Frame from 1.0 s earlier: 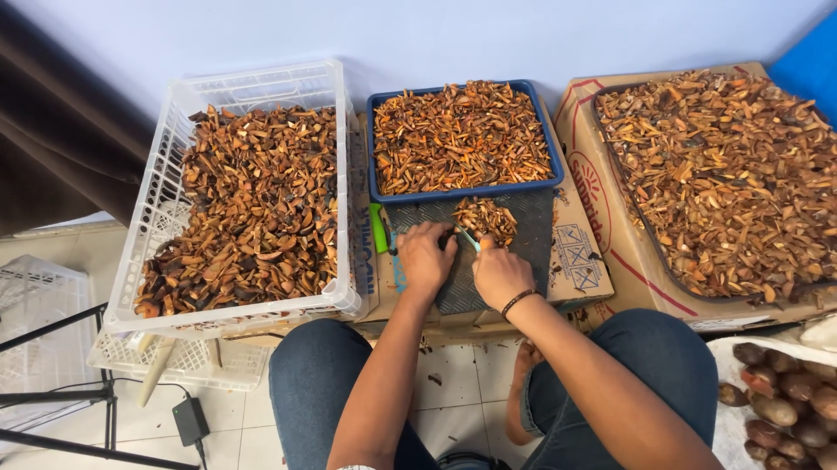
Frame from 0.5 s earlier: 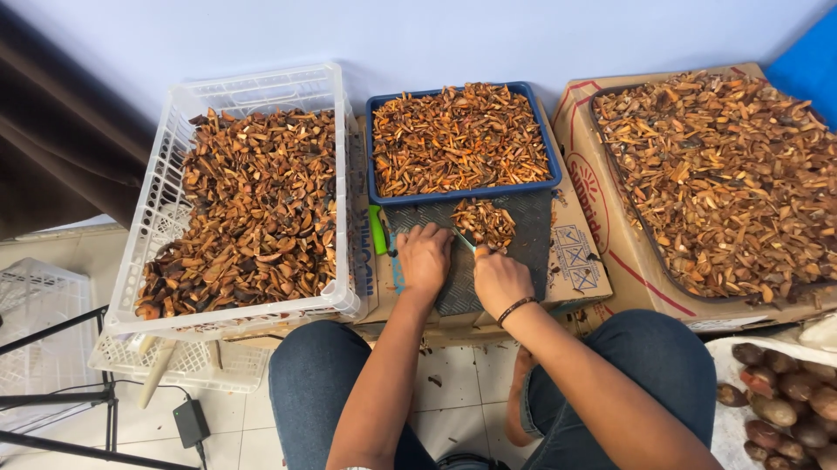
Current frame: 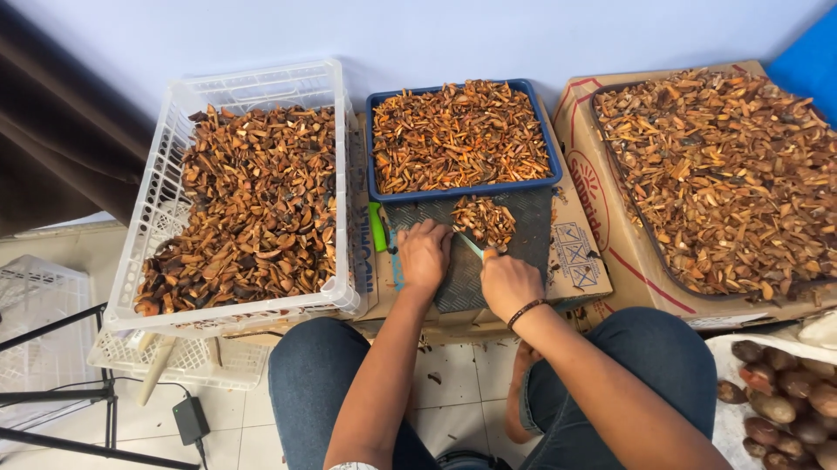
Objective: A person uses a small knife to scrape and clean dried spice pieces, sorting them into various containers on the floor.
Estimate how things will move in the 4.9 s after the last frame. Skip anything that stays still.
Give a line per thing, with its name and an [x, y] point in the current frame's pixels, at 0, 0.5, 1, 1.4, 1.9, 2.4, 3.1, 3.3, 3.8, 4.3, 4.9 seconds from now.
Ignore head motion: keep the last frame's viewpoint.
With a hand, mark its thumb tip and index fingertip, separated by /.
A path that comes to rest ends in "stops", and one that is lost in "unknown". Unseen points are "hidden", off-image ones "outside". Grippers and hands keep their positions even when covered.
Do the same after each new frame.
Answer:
small knife with light blue handle: [473, 247] [470, 242] [466, 241] [464, 242] [461, 238] [460, 237] [464, 244] [470, 250] [514, 227] [513, 223] [507, 230]
left hand: [452, 235]/[450, 236] [451, 235]/[447, 231] [449, 237]/[447, 234] [449, 238]/[448, 236] [449, 237]/[447, 235] [448, 237]/[446, 235] [451, 235]/[448, 238] [451, 236]/[448, 237] [451, 240]/[448, 236] [479, 240]/[485, 231] [481, 245]/[480, 240]
right hand: [489, 267]/[496, 265] [483, 259]/[493, 258] [478, 260]/[488, 256] [478, 262]/[487, 255] [478, 259]/[482, 254] [472, 255]/[479, 248] [481, 265]/[488, 261] [486, 270]/[493, 261] [529, 240]/[541, 246] [530, 237]/[539, 239] [524, 244]/[533, 243]

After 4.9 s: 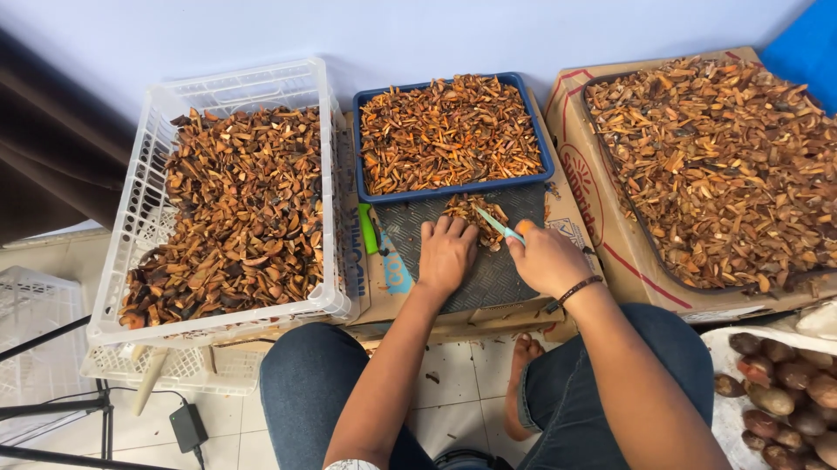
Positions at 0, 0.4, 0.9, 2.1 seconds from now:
small knife with light blue handle: [497, 226] [494, 228] [493, 228] [484, 240]
left hand: [473, 242]/[471, 236] [470, 239]/[470, 230] [474, 237]/[466, 234] [440, 230]/[439, 226]
right hand: [515, 241]/[524, 238] [513, 243]/[520, 240] [511, 244]/[518, 242] [499, 253]/[514, 258]

